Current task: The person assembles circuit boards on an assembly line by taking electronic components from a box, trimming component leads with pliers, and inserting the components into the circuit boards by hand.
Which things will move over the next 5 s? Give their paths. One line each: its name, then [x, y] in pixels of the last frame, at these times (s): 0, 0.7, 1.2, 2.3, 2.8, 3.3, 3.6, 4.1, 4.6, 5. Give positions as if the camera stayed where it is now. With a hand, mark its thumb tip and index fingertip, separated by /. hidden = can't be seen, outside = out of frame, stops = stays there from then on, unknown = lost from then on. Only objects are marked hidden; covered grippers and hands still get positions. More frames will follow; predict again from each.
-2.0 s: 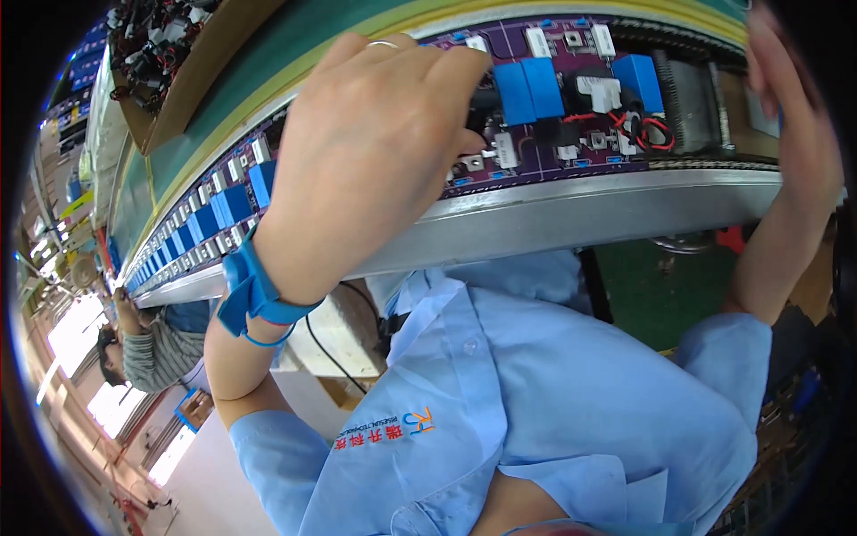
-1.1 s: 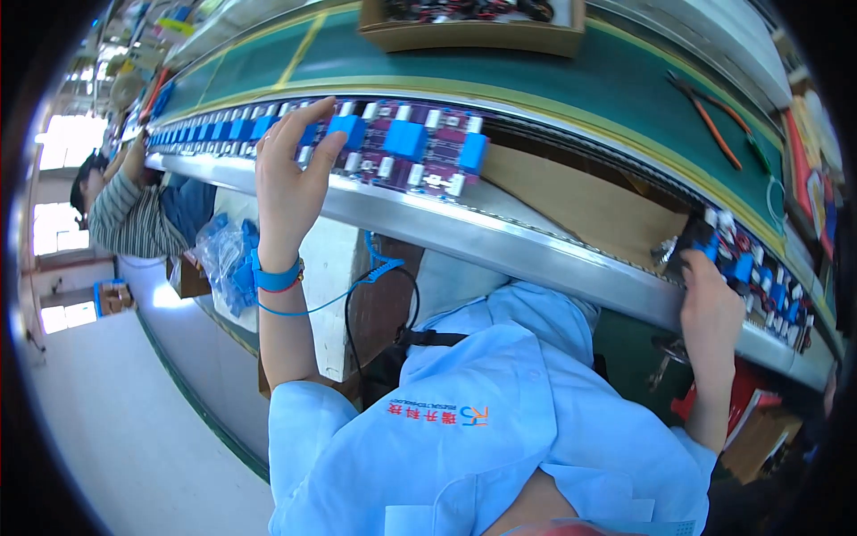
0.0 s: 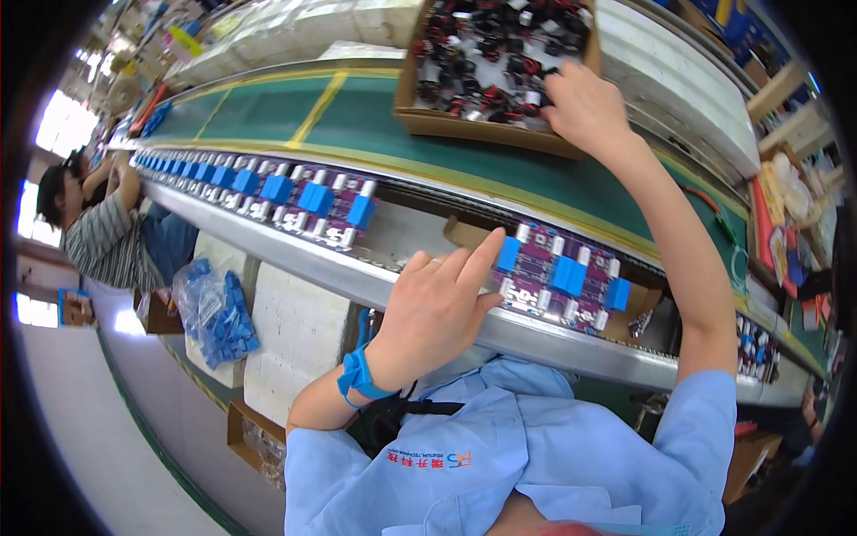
purple circuit board with blue capacitors: [565, 277] [573, 293] [573, 293] [574, 277] [574, 286] [591, 285] [605, 297] stops
black component with red-black wires: [549, 91] [646, 230] [669, 279] [589, 287] [589, 293] [607, 294] [618, 294] [636, 296] stops
black component with red-black wires: hidden hidden hidden hidden hidden hidden hidden [549, 89] [555, 108] [660, 312]
left hand: [485, 303]/[495, 234] [632, 250]/[616, 232] [652, 287]/[653, 279] [569, 285]/[597, 274] [569, 291]/[593, 279] [604, 304]/[612, 291] [632, 284]/[651, 262] [534, 95]/[526, 90] [612, 61]/[603, 91] [658, 303]/[652, 291]
right hand: [544, 108]/[559, 97] [643, 243]/[639, 210] [662, 285]/[661, 262] [618, 296]/[627, 273] [615, 300]/[619, 287] [643, 297]/[648, 281] [673, 267]/[676, 259] [662, 274]/[662, 260] [683, 261]/[679, 231] [659, 319]/[658, 291]

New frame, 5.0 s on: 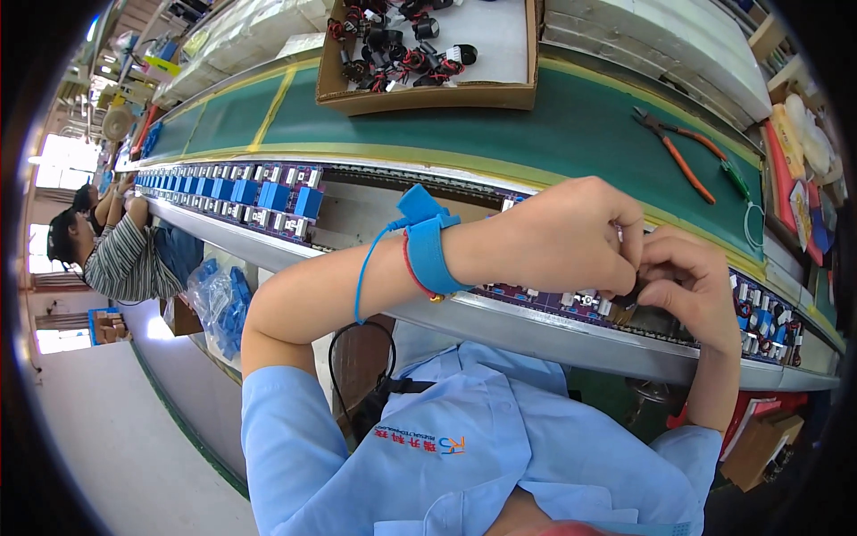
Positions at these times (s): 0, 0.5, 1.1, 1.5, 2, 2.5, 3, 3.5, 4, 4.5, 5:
purple circuit board with blue capacitors: [562, 275] [562, 275] [562, 275] [562, 275] [562, 275] [565, 266] [605, 268] [696, 333] [703, 300] [756, 328] [754, 346]
purple circuit board with blue capacitors: [273, 197] [273, 197] [273, 197] [273, 197] [273, 197] [273, 197] [273, 197] [273, 197] [273, 197] [296, 196] [472, 239]
black component with red-black wires: [607, 266] [607, 266] [607, 266] [607, 266] [607, 266] [607, 266] [641, 268] hidden hidden hidden hidden
black component with red-black wires: [632, 288] [665, 240] [512, 243] [515, 248] [524, 250] [523, 249] [575, 252] hidden hidden hidden hidden
left hand: [625, 278]/[617, 263] [642, 257]/[669, 212] [486, 252]/[524, 226] [488, 252]/[532, 235] [494, 252]/[535, 241] [501, 248]/[539, 236] [557, 263]/[573, 229] [657, 267]/[675, 234] [255, 213]/[232, 206] [272, 211]/[244, 197] [437, 283]/[406, 214]
right hand: [635, 296]/[632, 260] [676, 247]/[662, 216] [686, 260]/[678, 223] [657, 288]/[649, 261] [655, 301]/[647, 280] [649, 316]/[642, 297] [681, 326]/[675, 309] [624, 326]/[593, 292] [666, 322]/[652, 301] [713, 306]/[706, 294] [459, 31]/[422, 29]

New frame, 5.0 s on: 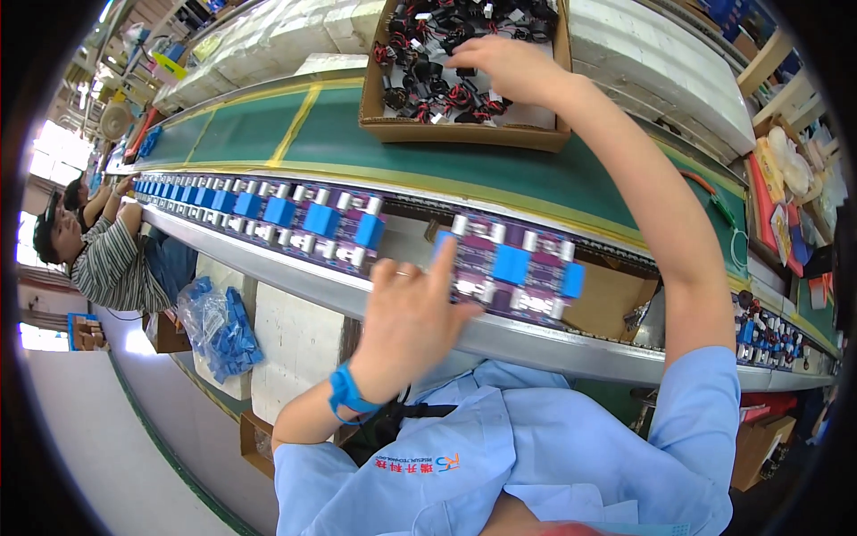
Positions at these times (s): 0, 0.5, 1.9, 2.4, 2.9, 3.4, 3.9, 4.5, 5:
purple circuit board with blue capacitors: [510, 265] [548, 269] [574, 283] [582, 281] [574, 283] [579, 284] [580, 290] [578, 289] [591, 293]
black component with red-black wires: hidden [542, 60] [603, 283] [599, 286] [600, 287] [602, 289] [609, 293] stops
left hand: [469, 308]/[444, 241] [511, 112]/[506, 72] [581, 290]/[606, 275] [580, 286]/[605, 274] [580, 283]/[607, 273] [581, 290]/[607, 275] [592, 292]/[619, 282] [579, 296]/[603, 283] [583, 295]/[603, 282]
right hand: [489, 69]/[454, 64] [543, 61]/[545, 33] [628, 293]/[630, 272] [630, 306]/[631, 298] [623, 304]/[625, 295] [626, 307]/[628, 297] [626, 298]/[632, 288] stops

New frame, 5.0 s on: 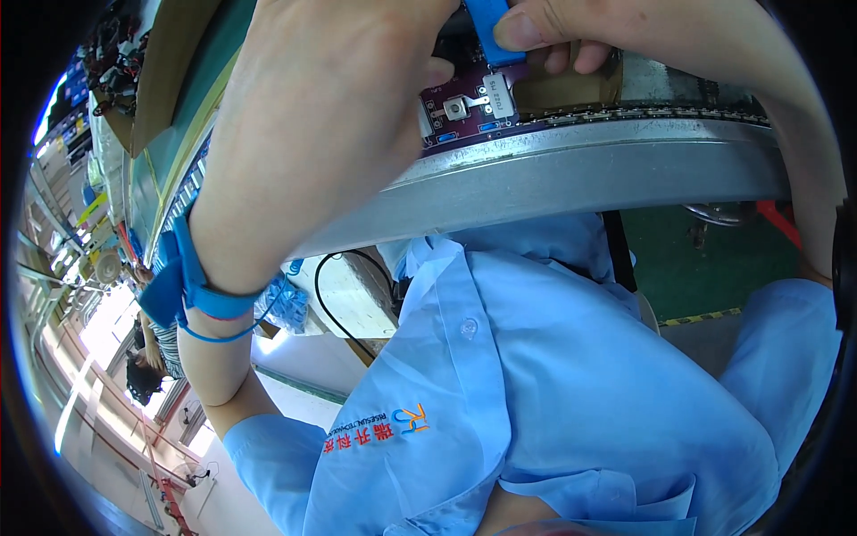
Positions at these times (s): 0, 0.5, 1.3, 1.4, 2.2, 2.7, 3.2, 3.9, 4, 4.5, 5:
purple circuit board with blue capacitors: [395, 80] [387, 91] [418, 52] [418, 52] [418, 52] [418, 52] [418, 52] [418, 52] [418, 52] [417, 50] [408, 58]
black component with red-black wires: [453, 43] [443, 49] [481, 1] stops
black component with red-black wires: hidden hidden hidden hidden [146, 28] [47, 208] outside hidden hidden [292, 94] [333, 106]
left hand: [402, 85]/[425, 36] [402, 79]/[446, 23] outside outside [248, 500]/[261, 501] [61, 215]/[86, 133] [266, 5]/[264, 0] unknown

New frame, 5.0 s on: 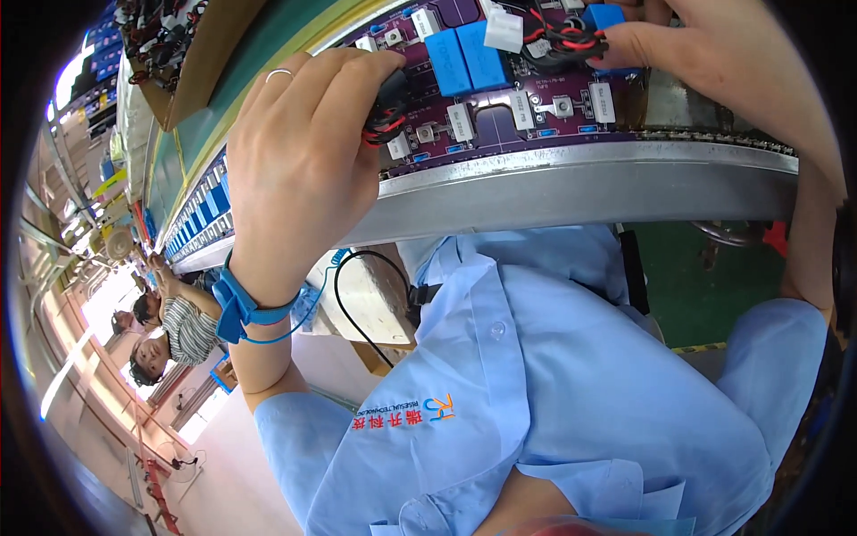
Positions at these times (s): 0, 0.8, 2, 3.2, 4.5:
purple circuit board with blue capacitors: [469, 70] [474, 82] [682, 58] stops
purple circuit board with blue capacitors: [214, 204] [214, 204] [230, 196] [411, 95] [411, 95]
black component with red-black wires: [390, 105] [425, 107] [603, 32] stops
left hand: [367, 113]/[393, 65] [374, 111]/[419, 64] [279, 183]/[244, 173] [211, 168]/[165, 133] unknown

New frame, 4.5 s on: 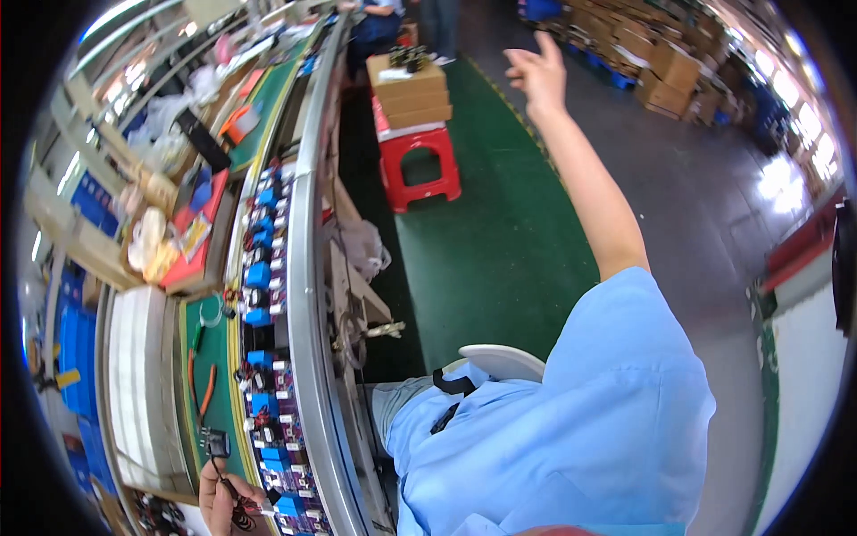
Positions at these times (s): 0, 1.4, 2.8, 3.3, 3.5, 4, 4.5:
black component with red-black wires: [218, 453] [282, 421] [288, 379] [236, 535] [265, 525] [282, 485] [287, 483]
left hand: [215, 484]/[221, 459] [264, 452]/[274, 426] [305, 387]/[263, 358] outside/[228, 528] [279, 531]/[257, 522] [289, 495]/[269, 481] [294, 497]/[274, 480]
right hand: [512, 57]/[540, 36] [535, 186]/[503, 155] [303, 380]/[288, 349] [201, 442]/[188, 444] [227, 467]/[219, 475] [331, 430]/[319, 439] [335, 439]/[321, 447]

